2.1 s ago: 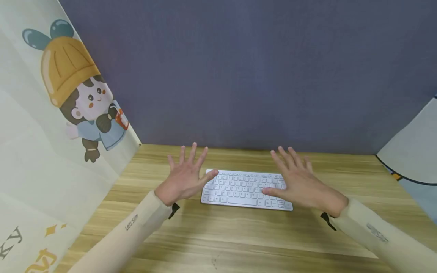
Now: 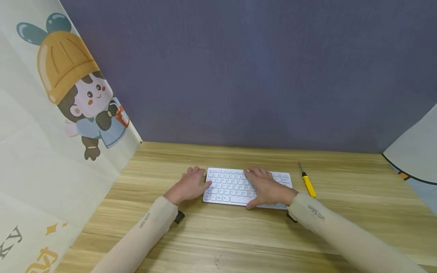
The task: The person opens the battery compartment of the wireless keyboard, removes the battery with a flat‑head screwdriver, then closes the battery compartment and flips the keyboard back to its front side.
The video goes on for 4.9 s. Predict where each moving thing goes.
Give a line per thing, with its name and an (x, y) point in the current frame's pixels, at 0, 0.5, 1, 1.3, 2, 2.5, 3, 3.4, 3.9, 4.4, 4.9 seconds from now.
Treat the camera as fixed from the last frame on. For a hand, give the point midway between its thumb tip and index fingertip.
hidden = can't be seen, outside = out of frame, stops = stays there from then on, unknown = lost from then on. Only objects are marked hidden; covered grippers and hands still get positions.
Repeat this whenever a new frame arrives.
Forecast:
white wireless keyboard: (248, 187) (247, 187) (247, 187) (247, 187) (246, 183) (243, 179) (239, 174) (234, 170) (231, 167) stops
left hand: (210, 177) (212, 179) (209, 176) (209, 177) (209, 166) (208, 155) (204, 146) (204, 142) (207, 138) (217, 137) (229, 138)
right hand: (247, 189) (245, 190) (244, 189) (244, 189) (245, 185) (244, 179) (241, 173) (239, 170) (236, 169) stops

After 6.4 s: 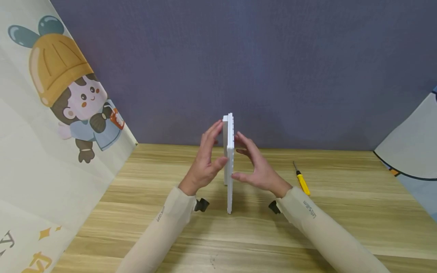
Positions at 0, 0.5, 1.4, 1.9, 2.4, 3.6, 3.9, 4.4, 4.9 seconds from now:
white wireless keyboard: (229, 162) (231, 162) (232, 163) (235, 163) (239, 163) (258, 168) (256, 171) (245, 176) (238, 182)
left hand: (226, 141) (228, 143) (231, 148) (235, 151) (239, 157) (250, 178) (246, 179) (236, 180) (232, 184)
right hand: (236, 152) (238, 146) (243, 138) (247, 132) (253, 132) (292, 146) (292, 155) (286, 166) (280, 178)

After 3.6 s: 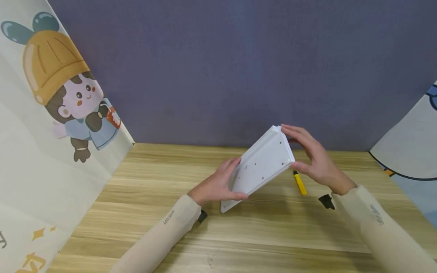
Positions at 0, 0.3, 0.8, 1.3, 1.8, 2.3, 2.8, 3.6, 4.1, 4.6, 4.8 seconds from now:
white wireless keyboard: (255, 168) (253, 171) (242, 176) (235, 182) (232, 187) stops
small white battery cover: hidden hidden hidden (259, 160) (258, 171) stops
left hand: (247, 177) (243, 178) (233, 180) (229, 184) (228, 189) (229, 190) (222, 188) (207, 186) (203, 187) stops
right hand: (289, 146) (289, 155) (283, 166) (277, 178) (273, 188) (271, 190) (267, 183) (257, 175) stops

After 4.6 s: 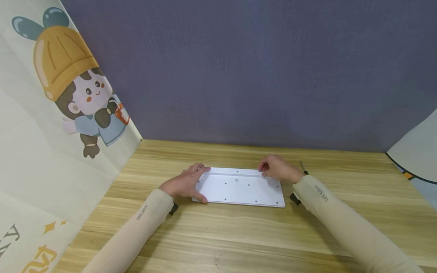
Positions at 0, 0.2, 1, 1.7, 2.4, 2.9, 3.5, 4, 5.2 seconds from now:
yellow-handled screwdriver: (306, 172) (306, 172) (306, 172) (306, 172) (306, 172) (306, 172) (306, 172) (309, 182) (309, 174)
right hand: (263, 175) (264, 175) (264, 174) (266, 165) (266, 165) (268, 161) (297, 169) (308, 186) (320, 176)

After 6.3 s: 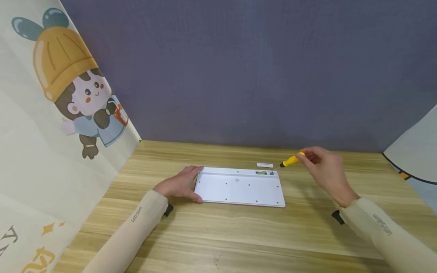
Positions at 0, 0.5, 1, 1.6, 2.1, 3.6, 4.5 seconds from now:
yellow-handled screwdriver: (288, 162) (280, 164) (277, 163) (276, 159) (284, 161) (288, 163) (304, 166)
right hand: (302, 156) (293, 159) (285, 156) (282, 151) (297, 156) (304, 159) (320, 169)

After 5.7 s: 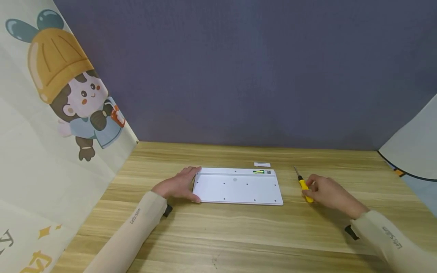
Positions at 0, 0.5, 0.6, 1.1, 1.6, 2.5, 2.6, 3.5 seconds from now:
left hand: (201, 186) (202, 185) (202, 186) (202, 185) (202, 185) (202, 185) (202, 185) (225, 182)
right hand: (308, 192) (309, 188) (310, 188) (309, 185) (297, 181) (277, 185) stops

